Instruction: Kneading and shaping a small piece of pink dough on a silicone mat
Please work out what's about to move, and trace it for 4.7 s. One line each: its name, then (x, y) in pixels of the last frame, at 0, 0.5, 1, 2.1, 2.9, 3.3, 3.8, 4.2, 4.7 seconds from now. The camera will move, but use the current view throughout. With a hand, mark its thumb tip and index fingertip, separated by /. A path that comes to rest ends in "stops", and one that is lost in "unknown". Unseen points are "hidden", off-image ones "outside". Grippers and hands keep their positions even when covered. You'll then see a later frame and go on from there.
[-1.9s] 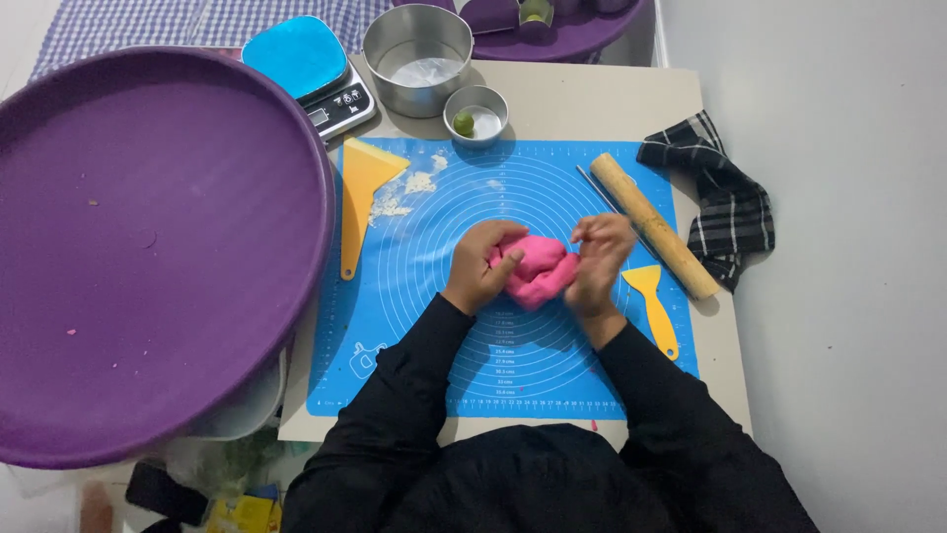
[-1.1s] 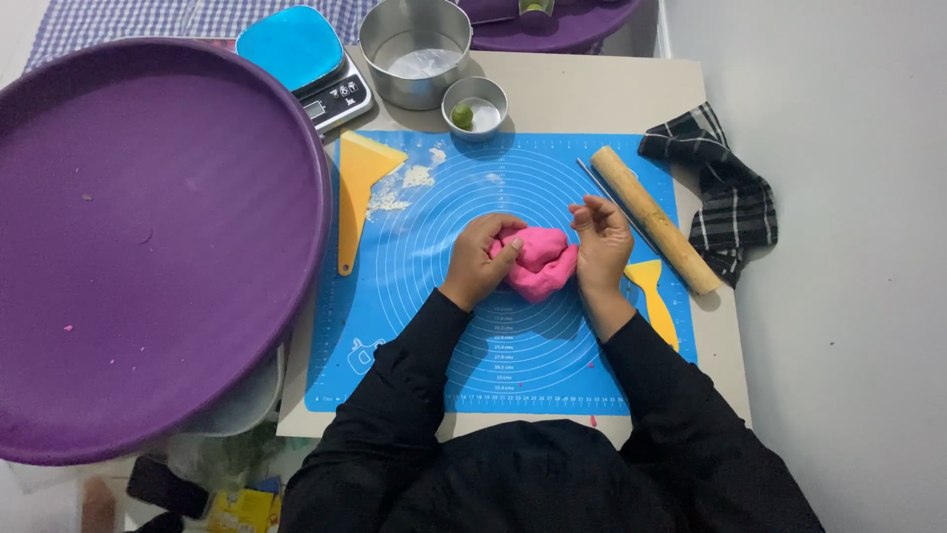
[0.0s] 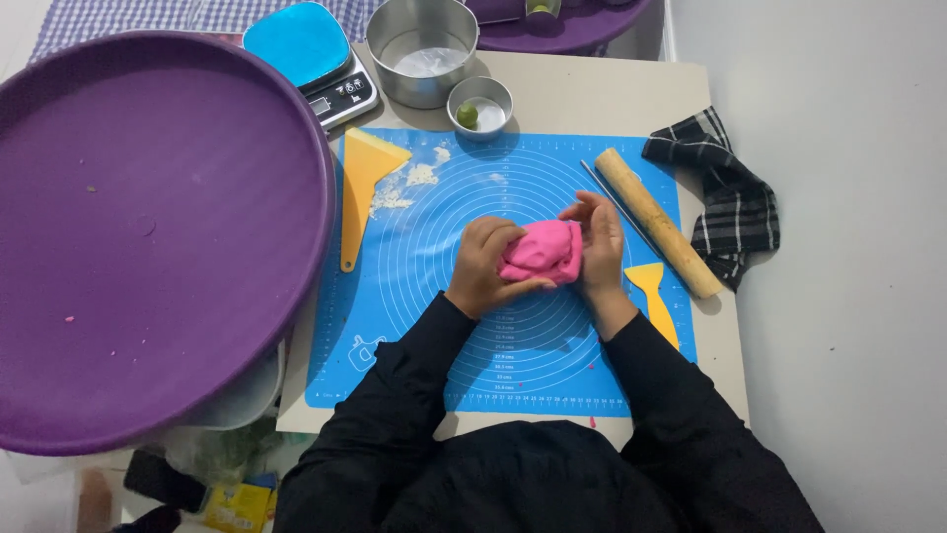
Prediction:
large lump of pink dough: (543, 253) (552, 265) (553, 277) (541, 271) (527, 263) (536, 261) (524, 259) (536, 256) (532, 260)
left hand: (553, 283)/(526, 234) (565, 282)/(527, 267) (570, 316)/(541, 258) (558, 287)/(537, 241) (535, 272)/(523, 199) (534, 233)/(537, 207) (489, 216)/(476, 185) (567, 289)/(534, 223) (529, 300)/(518, 229)
right hand: (603, 206)/(580, 196) (593, 218)/(549, 232) (587, 234)/(568, 254) (525, 280)/(561, 229) (506, 299)/(513, 266) (516, 288)/(516, 266) (517, 285)/(505, 252) (556, 293)/(561, 259) (621, 321)/(646, 299)

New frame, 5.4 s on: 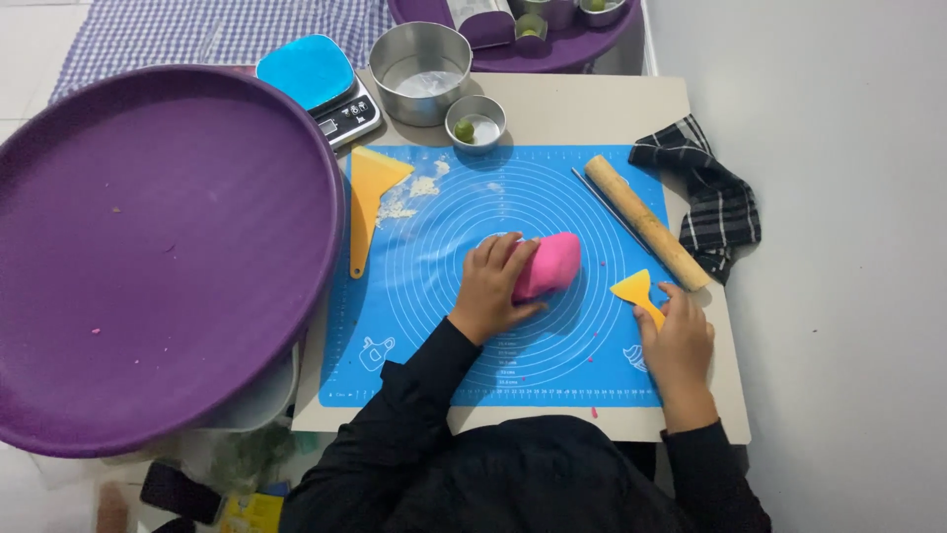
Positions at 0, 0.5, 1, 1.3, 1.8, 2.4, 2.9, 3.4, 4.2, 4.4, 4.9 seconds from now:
large lump of pink dough: (547, 265) (550, 267) (533, 251) (531, 250) (526, 247) (517, 234) (507, 233) (511, 245) (536, 255) (533, 251) (512, 233)
small yellow plastic scraper: (644, 299) (664, 303) (626, 305) (633, 295) (584, 231) (552, 246) (540, 253) (533, 258) (534, 285) (537, 278) (550, 263)
left hand: (543, 308)/(537, 241) (541, 288)/(556, 262) (540, 296)/(537, 232) (539, 282)/(534, 232) (542, 275)/(532, 246) (542, 274)/(538, 258) (540, 277)/(534, 267) (542, 279)/(528, 271) (533, 295)/(525, 264) (537, 303)/(528, 254) (514, 283)/(515, 235)
right hand: (639, 307)/(661, 288) (649, 305)/(663, 328) (628, 321)/(629, 302) (637, 305)/(660, 286) (595, 238)/(613, 244) (574, 249)/(574, 231) (563, 217)/(551, 216) (556, 215)/(541, 227) (520, 266)/(513, 280) (522, 260)/(516, 277) (597, 222)/(576, 225)

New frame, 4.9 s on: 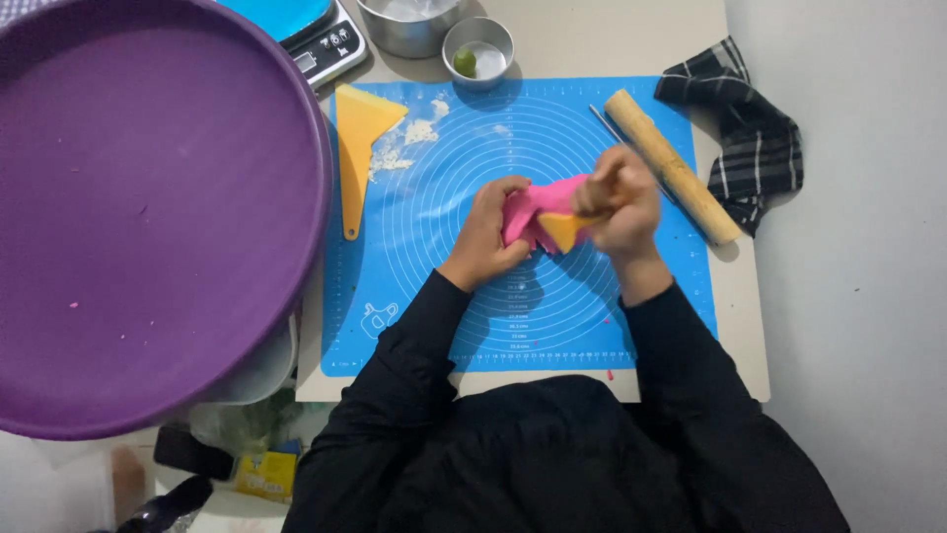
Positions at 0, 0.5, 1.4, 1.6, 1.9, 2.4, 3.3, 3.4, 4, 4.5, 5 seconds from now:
large lump of pink dough: (545, 210) (514, 213) (569, 230) (567, 229) (567, 230) (567, 230) (567, 230) (567, 230) (555, 210) (563, 209) (562, 148)
small yellow plastic scraper: (571, 225) (541, 194) (530, 165) (526, 162) (529, 194) (552, 164) (530, 201) (529, 198) (629, 242) (594, 229) (615, 172)
left hand: (526, 243)/(527, 190) (538, 224)/(531, 186) (542, 232)/(525, 190) (537, 231)/(522, 194) (528, 232)/(522, 195) (525, 236)/(532, 210) (531, 217)/(512, 213) (528, 216)/(511, 214) (523, 218)/(509, 219) stops
right hand: (624, 175)/(599, 179) (567, 144)/(547, 143) (516, 151)/(510, 168) (508, 151)/(505, 169) (528, 145)/(521, 158) (528, 154)/(517, 165) (554, 150)/(548, 152) (562, 145)/(556, 145) (526, 263)/(538, 185) (550, 244)/(554, 183) (553, 179)/(566, 117)

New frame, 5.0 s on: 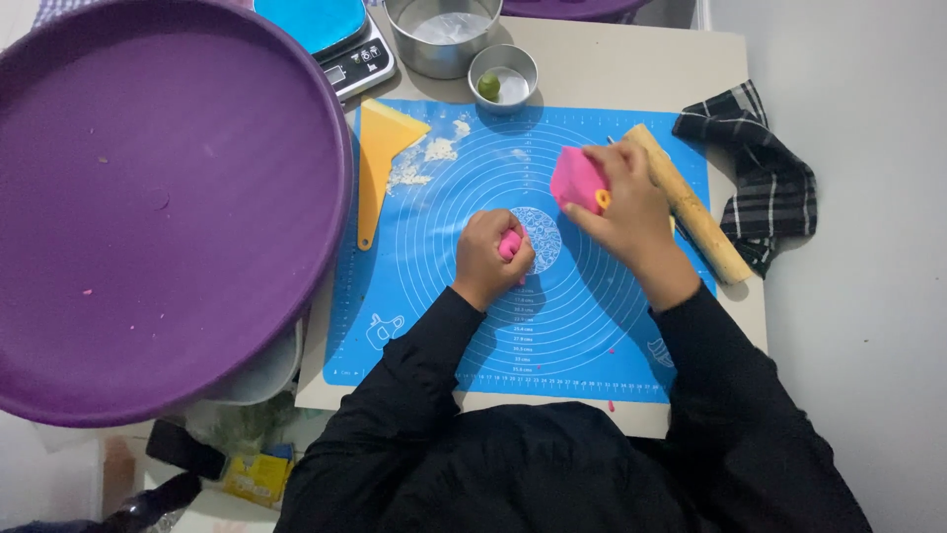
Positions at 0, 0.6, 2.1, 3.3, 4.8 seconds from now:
smaller piece of pink dough: (509, 246) (510, 247) (505, 249) (548, 267) (487, 223)
small yellow plastic scraper: (629, 207) (649, 250) (666, 276) (649, 258) (649, 258)
left hand: (530, 240)/(519, 240) (531, 240)/(520, 239) (507, 228)/(504, 233) (487, 242)/(526, 197) (465, 208)/(489, 192)
right hand: (567, 209)/(584, 150) (549, 242)/(580, 181) (597, 238)/(580, 235) (544, 275)/(541, 262) (568, 248)/(551, 281)

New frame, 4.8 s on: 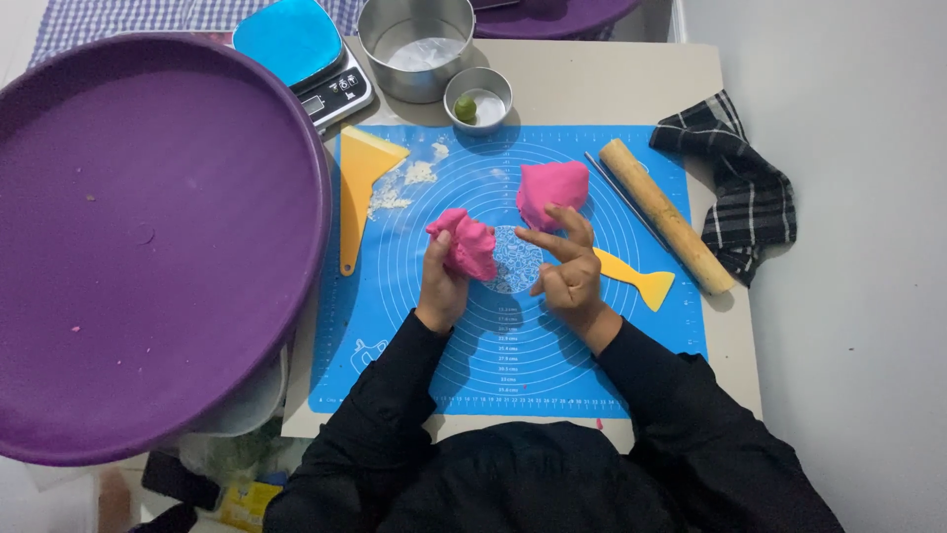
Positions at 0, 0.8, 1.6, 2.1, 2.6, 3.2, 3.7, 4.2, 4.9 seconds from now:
smaller piece of pink dough: (466, 244) (503, 262) (503, 255) (494, 249) (497, 242) (482, 241) (512, 246) (509, 246) (504, 251)
left hand: (442, 232)/(468, 214) (495, 265)/(489, 212) (523, 283)/(501, 237) (501, 254)/(490, 235) (509, 258)/(496, 228) (497, 245)/(489, 224) (515, 267)/(502, 223) (512, 263)/(503, 231) (508, 267)/(493, 219)
right hand: (546, 267)/(532, 300) (480, 307)/(498, 239) (496, 283)/(506, 261) (482, 301)/(494, 245) (505, 272)/(514, 271) (526, 275)/(520, 210) (510, 253)/(517, 207) (511, 268)/(520, 209) (515, 282)/(502, 206)

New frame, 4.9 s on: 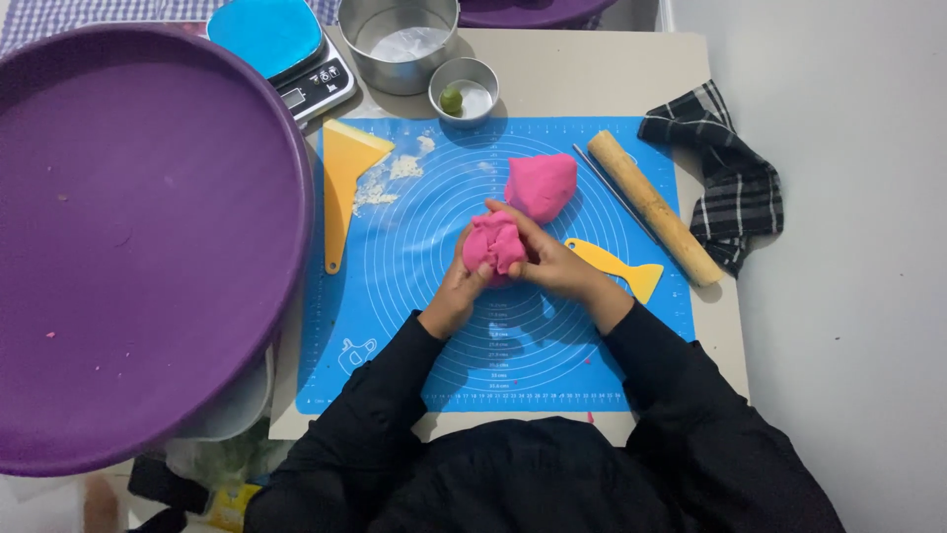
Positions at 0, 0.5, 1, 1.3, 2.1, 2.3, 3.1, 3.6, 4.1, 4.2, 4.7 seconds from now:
smaller piece of pink dough: (493, 246) (491, 244) (489, 249) (496, 253) (503, 261) (500, 269) (502, 257) (480, 255) (487, 255) (489, 256) (467, 248)
left hand: (498, 262)/(482, 214) (527, 286)/(489, 215) (493, 258)/(482, 219) (482, 257)/(486, 215) (500, 277)/(497, 223) (501, 284)/(495, 214) (535, 292)/(492, 222) (494, 258)/(480, 231) (488, 255)/(478, 220) (493, 259)/(482, 224) (484, 247)/(466, 226)
right hand: (504, 277)/(490, 200) (481, 248)/(477, 235) (490, 266)/(484, 204) (484, 263)/(483, 221) (528, 228)/(502, 206) (518, 257)/(490, 204) (498, 264)/(494, 216) (502, 265)/(489, 205) (496, 251)/(486, 239) (500, 251)/(487, 238) (482, 284)/(485, 214)

